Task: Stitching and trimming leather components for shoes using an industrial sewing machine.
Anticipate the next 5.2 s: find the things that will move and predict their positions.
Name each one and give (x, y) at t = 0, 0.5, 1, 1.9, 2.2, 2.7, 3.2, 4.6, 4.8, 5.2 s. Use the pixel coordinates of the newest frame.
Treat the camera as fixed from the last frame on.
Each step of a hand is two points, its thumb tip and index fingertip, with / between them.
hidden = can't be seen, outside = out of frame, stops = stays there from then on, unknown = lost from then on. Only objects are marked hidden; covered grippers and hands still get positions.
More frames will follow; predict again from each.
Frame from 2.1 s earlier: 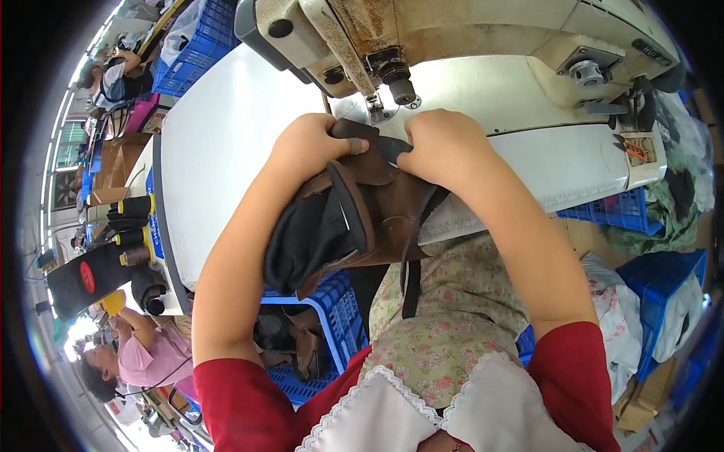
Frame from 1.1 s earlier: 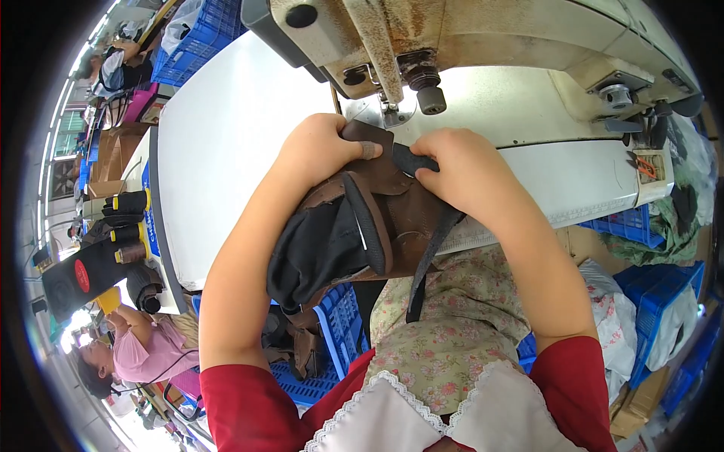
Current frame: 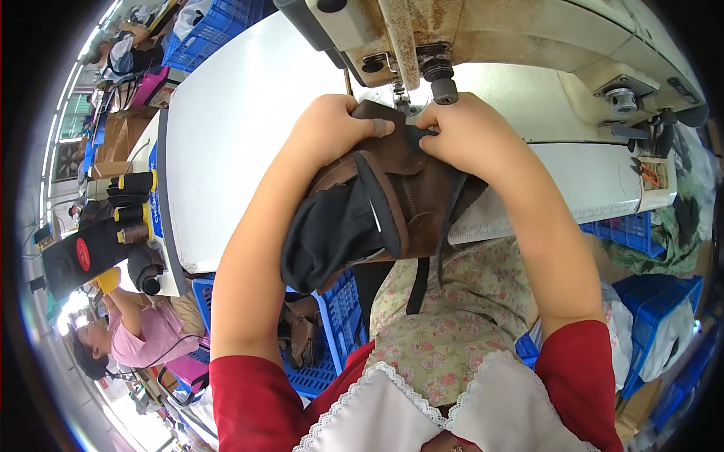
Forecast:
brown leather shoe upper with black lining: (376, 201) (386, 193) (382, 187) (381, 190) (381, 185) (379, 180) (378, 182) (376, 173) stops
long black curved leather strip: (459, 186) (472, 174) (466, 157) (466, 157) (464, 149) (466, 141) (465, 141) (463, 132) stops
left hand: (389, 130)/(361, 133) (389, 127)/(365, 128) (381, 117)/(367, 119) (383, 120)/(367, 122) (380, 113)/(365, 117) (382, 113)/(366, 113) (382, 114)/(365, 112) (381, 102)/(369, 100) (382, 103)/(370, 101) (387, 103)/(375, 100)
right hand: (428, 143)/(426, 125) (437, 130)/(433, 117) (433, 123)/(443, 108) (433, 125)/(433, 115) (429, 121)/(427, 106) (429, 120)/(436, 102) (426, 121)/(436, 105) (430, 109)/(426, 99) stops

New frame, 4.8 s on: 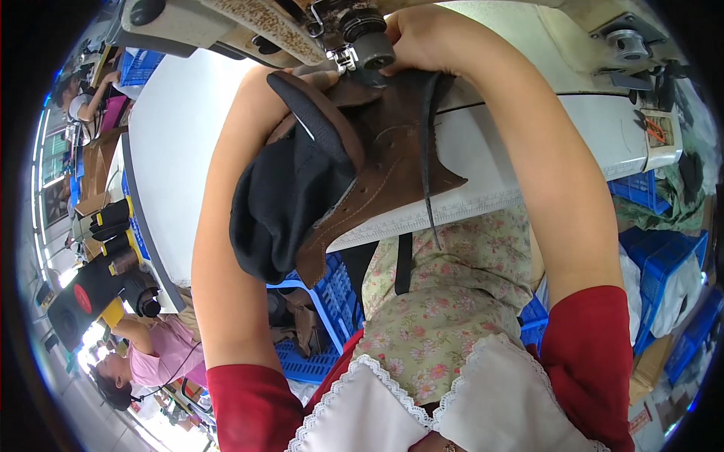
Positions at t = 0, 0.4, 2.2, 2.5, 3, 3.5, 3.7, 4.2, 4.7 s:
long black curved leather strip: (430, 95) (430, 96) (413, 95) (416, 96) (409, 106) (420, 104) (420, 103) (421, 112) (417, 144)
left hand: (333, 76)/(322, 76) (337, 75)/(326, 74) (343, 65)/(337, 79) (343, 62)/(343, 77) (328, 104)/(312, 108) (343, 116)/(320, 86) (334, 113)/(314, 78) (336, 113)/(320, 73) (329, 100)/(320, 84)
right hand: (387, 75)/(383, 64) (386, 72)/(381, 64) (384, 75)/(377, 60) (381, 76)/(375, 61) (378, 79)/(369, 57) (382, 89)/(392, 70) (383, 91)/(396, 72) (386, 92)/(402, 73) (394, 93)/(399, 86)

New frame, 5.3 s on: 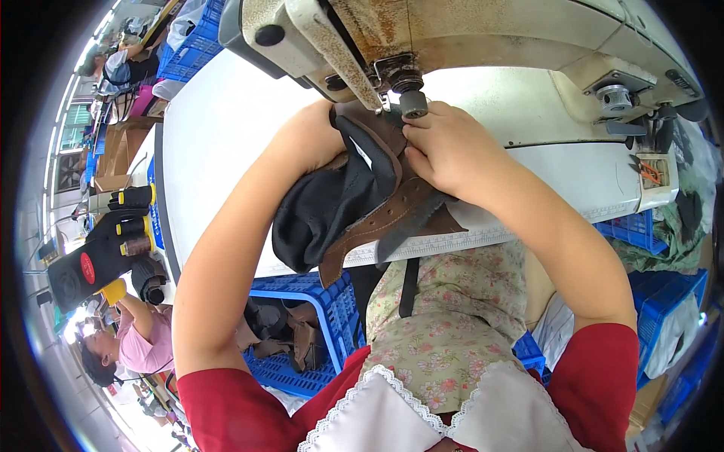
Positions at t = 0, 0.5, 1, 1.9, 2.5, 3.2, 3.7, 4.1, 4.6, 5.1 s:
brown leather shoe upper with black lining: (364, 186) (358, 187) (353, 181) (346, 166) (337, 169) (335, 156) (327, 158) (332, 156) (325, 158) (333, 160)
long black curved leather strip: (430, 206) (429, 203) (425, 199) (412, 196) (406, 196) (390, 194) (388, 193) (390, 191) (389, 194) (398, 189)
left hand: (362, 139)/(346, 123) (359, 143)/(347, 117) (355, 134)/(347, 112) (333, 122)/(331, 109) (341, 116)/(341, 116) (338, 110)/(334, 102) (330, 106)/(341, 100) (342, 112)/(348, 112) (327, 109)/(321, 102) (333, 117)/(331, 105)
right hand: (411, 151)/(421, 148) (409, 151)/(409, 130) (407, 148)/(408, 129) (401, 139)/(402, 117) (398, 139)/(399, 118) (389, 139)/(397, 119) (396, 143)/(404, 121) (393, 145)/(399, 119) (392, 146)/(397, 123) (404, 144)/(405, 115)

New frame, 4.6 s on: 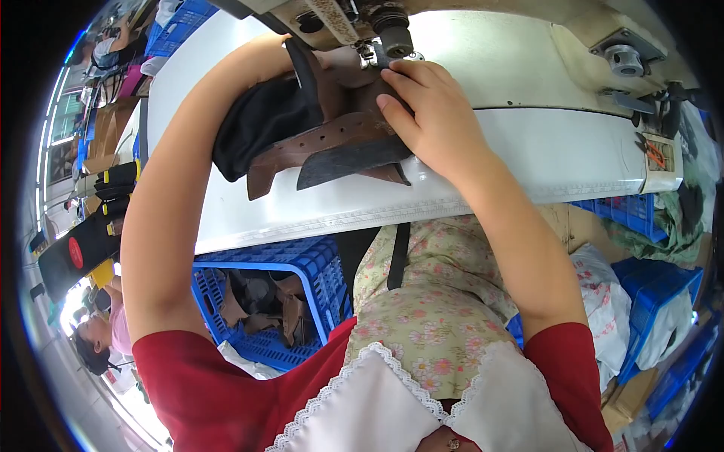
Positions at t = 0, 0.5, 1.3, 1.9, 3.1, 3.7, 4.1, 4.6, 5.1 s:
brown leather shoe upper with black lining: (313, 115) (321, 118) (322, 120) (327, 118) (309, 91) (298, 93) (299, 89) (295, 83) (306, 88)
long black curved leather strip: (380, 151) (389, 147) (399, 143) (393, 148) (356, 138) (358, 126) (363, 93) (366, 62) (384, 114)
left hand: (318, 66)/(312, 61) (324, 76)/(323, 64) (324, 78)/(336, 65) (323, 73)/(330, 63) (314, 31)/(314, 22) (256, 36)/(256, 22) (322, 194)/(327, 179) (402, 116)/(400, 84) (397, 121)/(392, 93)
right hand: (384, 100)/(391, 77) (398, 99)/(400, 71) (432, 95)/(402, 72) (426, 99)/(399, 77) (397, 100)/(387, 72) (392, 111)/(391, 76) (425, 97)/(402, 76) (415, 73)/(407, 63) (417, 110)/(402, 90)

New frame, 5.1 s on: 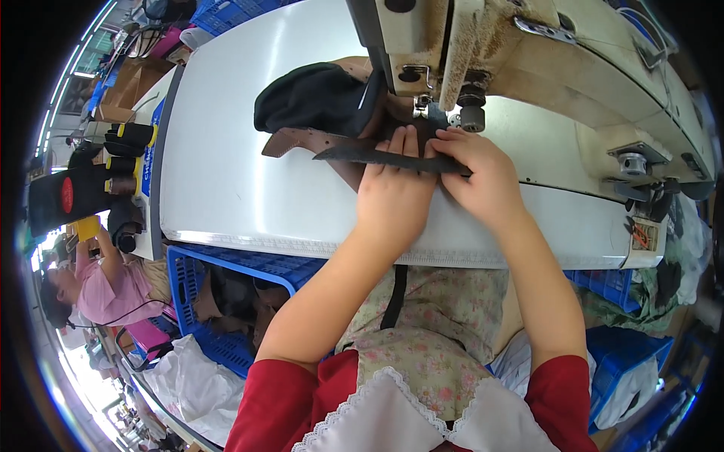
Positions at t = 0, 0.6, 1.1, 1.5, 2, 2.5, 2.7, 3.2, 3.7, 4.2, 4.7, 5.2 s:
brown leather shoe upper with black lining: (351, 119) (343, 107) (338, 106) (342, 93) (340, 93) (348, 84) stops
long black curved leather strip: (416, 164) (410, 165) (405, 168) (403, 157) (400, 154) (400, 154) (400, 153) (399, 156) (399, 152) (398, 153) (392, 159) (401, 170)
left hand: (424, 173)/(427, 145) (409, 172)/(419, 149) (406, 172)/(421, 151) (404, 163)/(419, 144) (403, 163)/(418, 134) (382, 152)/(411, 135) (382, 150)/(409, 134) (385, 147)/(407, 133) (383, 142)/(407, 128) (388, 142)/(406, 128) (383, 146)/(409, 126) (361, 174)/(383, 153)
right hand: (446, 167)/(438, 146) (453, 177)/(437, 147) (455, 174)/(436, 146) (449, 167)/(432, 142) (444, 166)/(432, 140) (449, 166)/(436, 143) (448, 167)/(437, 143) (445, 170)/(437, 144) (444, 167)/(437, 142) (437, 169)/(436, 139) (430, 179)/(430, 151) (428, 181)/(430, 154)

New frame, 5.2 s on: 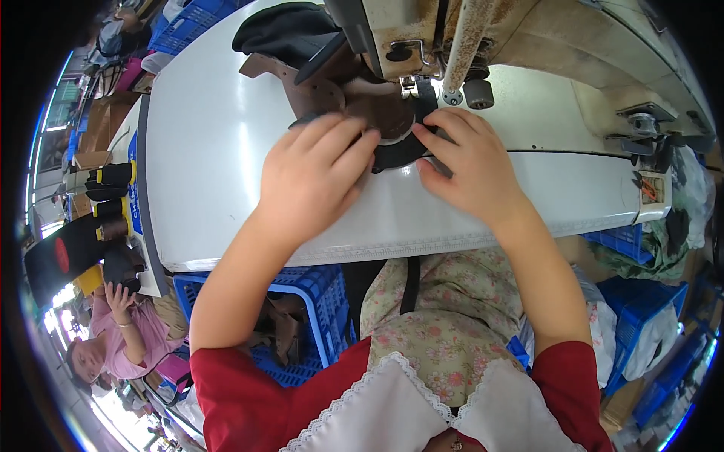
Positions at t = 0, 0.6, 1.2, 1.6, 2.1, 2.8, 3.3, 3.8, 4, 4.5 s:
brown leather shoe upper with black lining: (322, 72) (320, 68) (315, 63) (313, 65) (310, 65) (308, 67) (308, 69) (302, 75) (301, 74) (294, 79)
long black curved leather strip: (396, 156) (394, 153) (395, 148) (397, 144) (397, 143) (400, 133) (398, 133) (403, 125) (405, 125) (409, 117)
left hand: (354, 168)/(374, 142) (358, 142)/(390, 118) (365, 137)/(391, 111) (367, 132)/(391, 106) (365, 133)/(390, 110) (369, 130)/(392, 103) (371, 130)/(392, 107) (372, 126)/(391, 103) (375, 126)/(390, 109) (379, 124)/(393, 108)
right hand: (426, 163)/(424, 134) (412, 164)/(421, 131) (414, 155)/(420, 122) (415, 153)/(421, 116) (417, 156)/(418, 130) (418, 154)/(419, 120) (421, 154)/(418, 129) (421, 154)/(418, 128) (423, 152)/(420, 130) (425, 145)/(425, 122)

